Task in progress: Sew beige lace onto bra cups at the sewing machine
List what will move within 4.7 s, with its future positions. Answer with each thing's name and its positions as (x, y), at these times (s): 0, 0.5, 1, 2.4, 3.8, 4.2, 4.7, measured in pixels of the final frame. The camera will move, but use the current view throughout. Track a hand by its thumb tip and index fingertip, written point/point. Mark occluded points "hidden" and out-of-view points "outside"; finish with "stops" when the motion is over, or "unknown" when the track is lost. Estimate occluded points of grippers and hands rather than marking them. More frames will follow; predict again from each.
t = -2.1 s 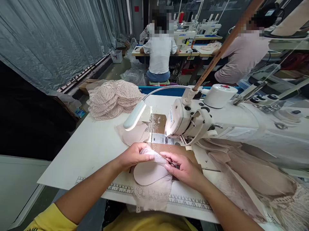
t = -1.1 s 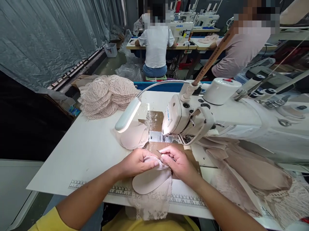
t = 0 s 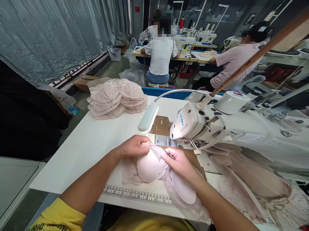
beige lace bra cup: (182, 187) (184, 182) (186, 185) (186, 185) (186, 192) (170, 183) (150, 170)
beige lace bra cup: (149, 166) (154, 169) (155, 168) (153, 169) (151, 190) (134, 200) (79, 179)
black thread snips: (169, 154) (171, 149) (173, 158) (168, 155) (195, 169) (182, 174) (162, 158)
left hand: (152, 150)/(153, 150) (163, 160)/(160, 160) (163, 158)/(164, 159) (159, 159)/(156, 157) (153, 170)/(151, 165) (132, 176)/(132, 177) (88, 170)/(93, 170)
right hand: (161, 154)/(165, 161) (168, 151)/(163, 149) (167, 158)/(164, 155) (162, 155)/(163, 159) (187, 172)/(186, 165) (177, 178)/(176, 174) unknown

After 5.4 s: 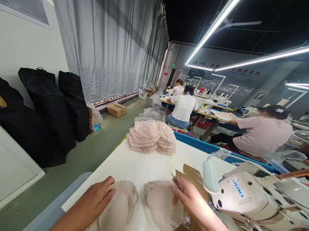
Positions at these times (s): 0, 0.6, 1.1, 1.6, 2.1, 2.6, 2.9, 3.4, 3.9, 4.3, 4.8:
beige lace bra cup: (163, 202) (170, 119) (172, 134) hidden hidden hidden hidden hidden hidden hidden hidden
beige lace bra cup: (118, 205) (144, 107) (151, 131) hidden hidden hidden hidden hidden hidden hidden hidden
black thread snips: (177, 184) (177, 129) (182, 194) outside outside hidden hidden hidden hidden outside outside
beige lace bra cup: hidden hidden hidden hidden hidden hidden outside (145, 219) (180, 226) (184, 230) outside
left hand: (116, 188)/(112, 195) (147, 117)/(148, 116) (156, 137)/(155, 126) (177, 223)/(177, 206) outside outside outside outside outside outside outside
right hand: (171, 185)/(172, 191) (176, 130)/(174, 123) (192, 200)/(180, 191) outside outside outside outside outside outside outside outside

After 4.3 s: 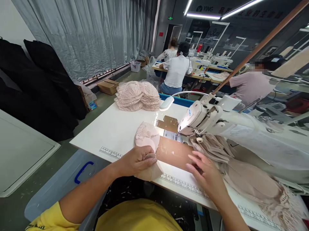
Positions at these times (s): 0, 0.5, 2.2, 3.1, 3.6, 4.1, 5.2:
black thread snips: (197, 167) (217, 170) stops
beige lace bra cup: (150, 169) (165, 187) (190, 161) (167, 213) (174, 178) (171, 165) (174, 158)
beige lace bra cup: (147, 137) (151, 143) (119, 131) stops
left hand: (157, 160)/(151, 164) (152, 142)/(146, 150) (142, 153)/(143, 137) (171, 205)/(175, 167) (167, 168)/(171, 171) (171, 152)/(158, 158) (157, 172)/(150, 180)
right hand: (188, 163)/(186, 156) (172, 184)/(165, 181) (181, 189)/(179, 192) (172, 202)/(170, 202) (175, 167)/(171, 155) (184, 157)/(174, 161) (182, 154)/(184, 160)

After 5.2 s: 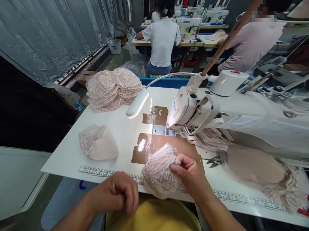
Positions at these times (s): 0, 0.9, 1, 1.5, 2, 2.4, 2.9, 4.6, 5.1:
beige lace bra cup: (161, 171) (148, 184) (149, 185) (154, 185) (133, 140) (153, 137) (154, 145) (139, 139) (137, 140)
beige lace bra cup: (98, 142) (98, 142) (98, 142) (98, 142) (98, 142) (98, 142) (98, 142) (90, 145) (162, 191)
left hand: (138, 203)/(131, 212) (152, 172)/(150, 175) (153, 171)/(151, 174) (160, 174)/(159, 174) (138, 129)/(133, 135) (174, 151)/(172, 156) (166, 141)/(171, 138) (95, 154)/(99, 155) (143, 155)/(144, 143)
right hand: (170, 166)/(174, 169) (156, 170)/(158, 175) (158, 169)/(157, 165) (162, 169)/(166, 175) (188, 152)/(186, 152) (177, 148)/(170, 150) (177, 144)/(168, 140) (169, 149)/(166, 141) (174, 195)/(159, 173)

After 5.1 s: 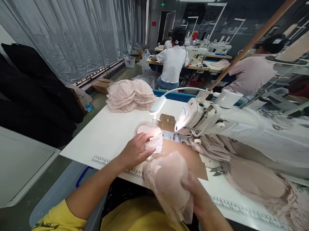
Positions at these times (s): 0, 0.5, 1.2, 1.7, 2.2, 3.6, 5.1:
beige lace bra cup: (149, 138) (120, 125) stops
beige lace bra cup: (170, 183) (168, 184) (165, 187) (168, 181) (160, 178) (162, 178) (155, 136)
left hand: (154, 150)/(155, 141) (143, 167)/(148, 143) (156, 186)/(161, 154) (147, 162)/(154, 163) (161, 182)/(163, 167) (162, 181)/(161, 180) (171, 138)/(169, 145)

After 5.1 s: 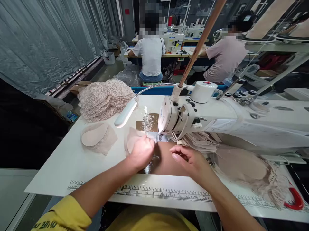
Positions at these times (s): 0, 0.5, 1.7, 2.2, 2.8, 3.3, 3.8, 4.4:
beige lace bra cup: (137, 144) (143, 145) (146, 140) (150, 170) (150, 167) (148, 161) (144, 153) (145, 154)
left hand: (154, 143)/(153, 151) (163, 154)/(162, 161) (154, 141)/(158, 135) (146, 169)/(157, 172) (156, 153)/(161, 145) (155, 149)/(161, 140) (156, 156)/(155, 156) (153, 156)/(157, 156)
right hand: (174, 154)/(169, 153) (170, 155)/(160, 150) (172, 151)/(160, 143) (168, 151)/(161, 150) (168, 150)/(161, 147) (168, 148)/(160, 142) (172, 150)/(163, 148) (175, 169)/(162, 164)

